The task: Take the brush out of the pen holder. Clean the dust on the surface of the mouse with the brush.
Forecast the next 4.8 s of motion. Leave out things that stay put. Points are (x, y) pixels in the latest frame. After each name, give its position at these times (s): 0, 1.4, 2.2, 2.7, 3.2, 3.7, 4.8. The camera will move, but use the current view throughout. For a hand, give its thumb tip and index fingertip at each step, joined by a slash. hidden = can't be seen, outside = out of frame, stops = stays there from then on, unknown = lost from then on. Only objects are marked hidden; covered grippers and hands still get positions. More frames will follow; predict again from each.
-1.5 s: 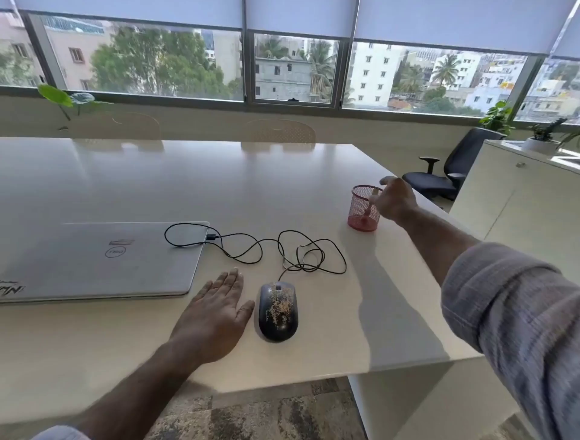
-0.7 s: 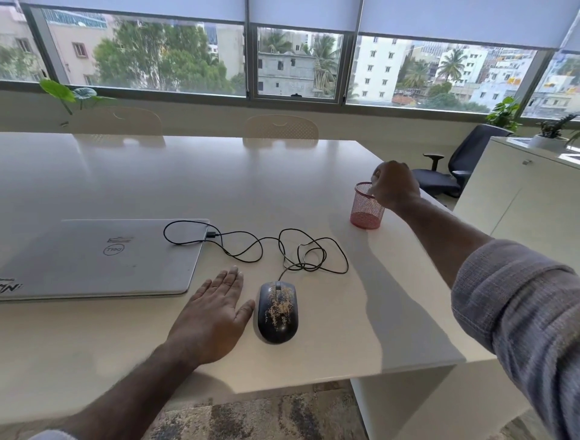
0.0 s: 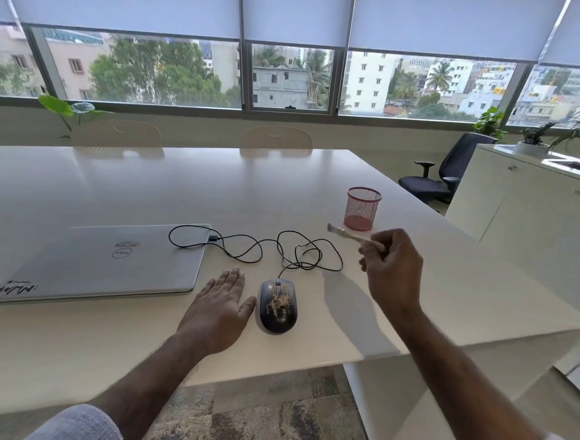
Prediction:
small wooden-handled brush: (356, 238) (303, 275) (287, 307) (289, 346) (323, 405) outside outside
black wired computer mouse: (277, 306) (279, 308) (260, 350) (261, 398) outside outside outside
left hand: (252, 294)/(240, 265) (282, 346)/(267, 279) (265, 406)/(248, 303) outside/(247, 341) outside/(273, 415) outside/(260, 439) outside
right hand: (367, 243)/(371, 241) (318, 289)/(310, 294) (309, 327)/(298, 334) (317, 371)/(307, 380) (364, 435)/outside outside outside

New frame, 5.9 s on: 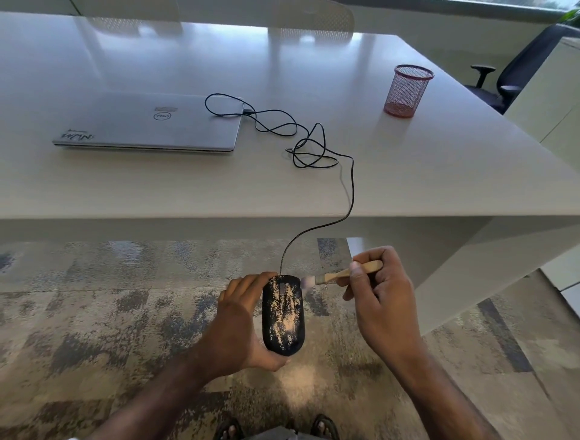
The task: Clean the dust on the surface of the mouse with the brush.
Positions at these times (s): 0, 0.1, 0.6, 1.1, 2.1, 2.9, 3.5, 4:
small wooden-handled brush: (342, 274) (340, 274) (334, 276) (338, 271) (336, 265) (335, 277) (339, 283) (334, 285)
right hand: (353, 262)/(353, 265) (353, 262)/(353, 265) (346, 264)/(346, 267) (350, 259)/(349, 263) (347, 255)/(346, 257) (349, 267)/(348, 270) (347, 273)/(347, 275) (346, 276)/(346, 279)

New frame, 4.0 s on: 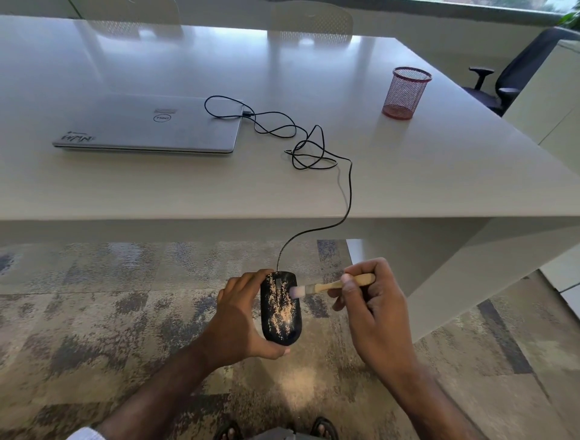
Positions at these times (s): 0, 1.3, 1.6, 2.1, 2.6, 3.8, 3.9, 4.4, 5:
small wooden-handled brush: (333, 286) (330, 290) (330, 292) (320, 299) (321, 299) (324, 284) (319, 287) (328, 284) (324, 278)
right hand: (345, 276)/(345, 279) (338, 279)/(339, 283) (336, 283)/(339, 286) (328, 287)/(330, 293) (328, 286)/(332, 291) (332, 272)/(333, 277) (327, 275)/(328, 279) (335, 272)/(336, 276) (331, 266)/(332, 270)

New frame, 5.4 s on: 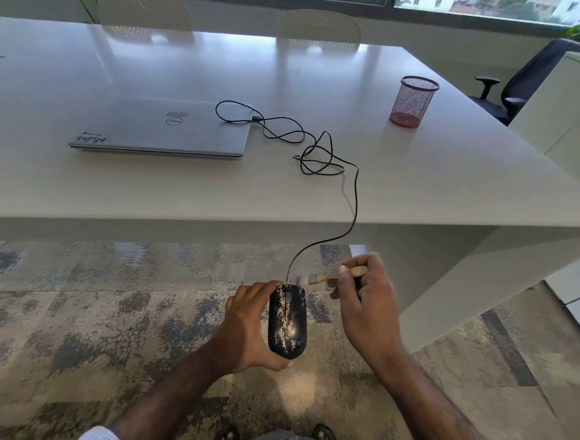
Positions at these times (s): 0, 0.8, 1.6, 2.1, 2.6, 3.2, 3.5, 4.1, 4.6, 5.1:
small wooden-handled brush: (332, 277) (333, 284) (342, 294) (328, 291) (318, 315) (295, 313) (293, 313) (293, 316) (302, 308) (306, 315)
black wired computer mouse: (287, 321) (287, 316) (285, 316) (276, 305) (273, 298) (278, 301) stops
left hand: (293, 368)/(281, 281) (293, 363)/(284, 278) (290, 360)/(279, 279) (284, 346)/(270, 271) (280, 335)/(265, 267) (287, 336)/(271, 267) stops
right hand: (341, 267)/(341, 269) (345, 272)/(345, 276) (349, 282)/(350, 287) (337, 288)/(338, 295) (316, 312)/(332, 320) (294, 313)/(309, 321) (294, 307)/(303, 313) (294, 309)/(303, 317) (307, 303)/(315, 308) (308, 316)/(317, 318)

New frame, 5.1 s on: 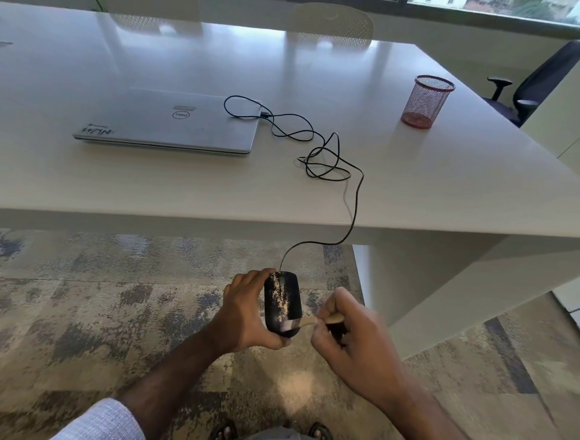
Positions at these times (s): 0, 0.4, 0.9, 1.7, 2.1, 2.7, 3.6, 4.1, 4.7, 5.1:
small wooden-handled brush: (312, 321) (312, 319) (321, 314) (318, 302) (311, 300) (312, 321) (323, 305) (338, 307) (323, 327) (320, 324)
right hand: (314, 322)/(324, 325) (313, 319)/(324, 323) (319, 308)/(334, 316) (319, 299)/(333, 308) (313, 299)/(325, 307) (313, 318)/(325, 320) (325, 297)/(340, 307) (342, 296)/(354, 310) (330, 326)/(337, 325) (327, 327)/(331, 323)

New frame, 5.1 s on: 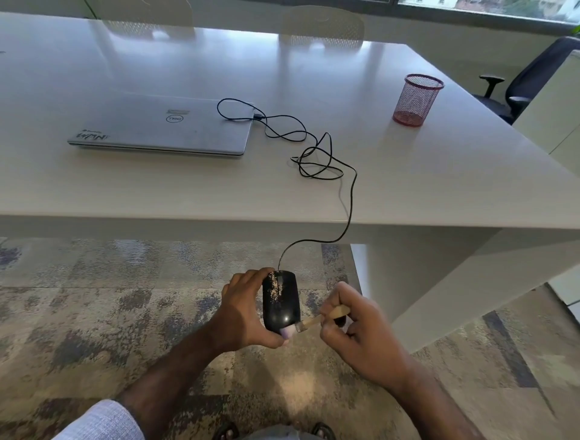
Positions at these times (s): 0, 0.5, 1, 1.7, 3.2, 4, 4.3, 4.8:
small wooden-handled brush: (315, 320) (328, 301) (325, 281) (323, 276) (329, 279) (325, 294) (321, 288) (318, 294)
black wired computer mouse: (281, 303) (283, 312) (284, 321) (286, 327) (286, 328) (285, 324) (285, 320) (286, 317)
left hand: (287, 340)/(273, 268) (286, 354)/(279, 276) (288, 365)/(280, 282) (289, 372)/(284, 284) (289, 373)/(284, 285) (288, 365)/(280, 283) (289, 361)/(280, 280) (289, 358)/(279, 278)
right hand: (322, 323)/(326, 319) (341, 292)/(340, 294) (335, 273)/(334, 275) (329, 268)/(329, 269) (335, 271)/(335, 274) (332, 283)/(333, 289) (328, 281)/(325, 284) (324, 290)/(323, 294)

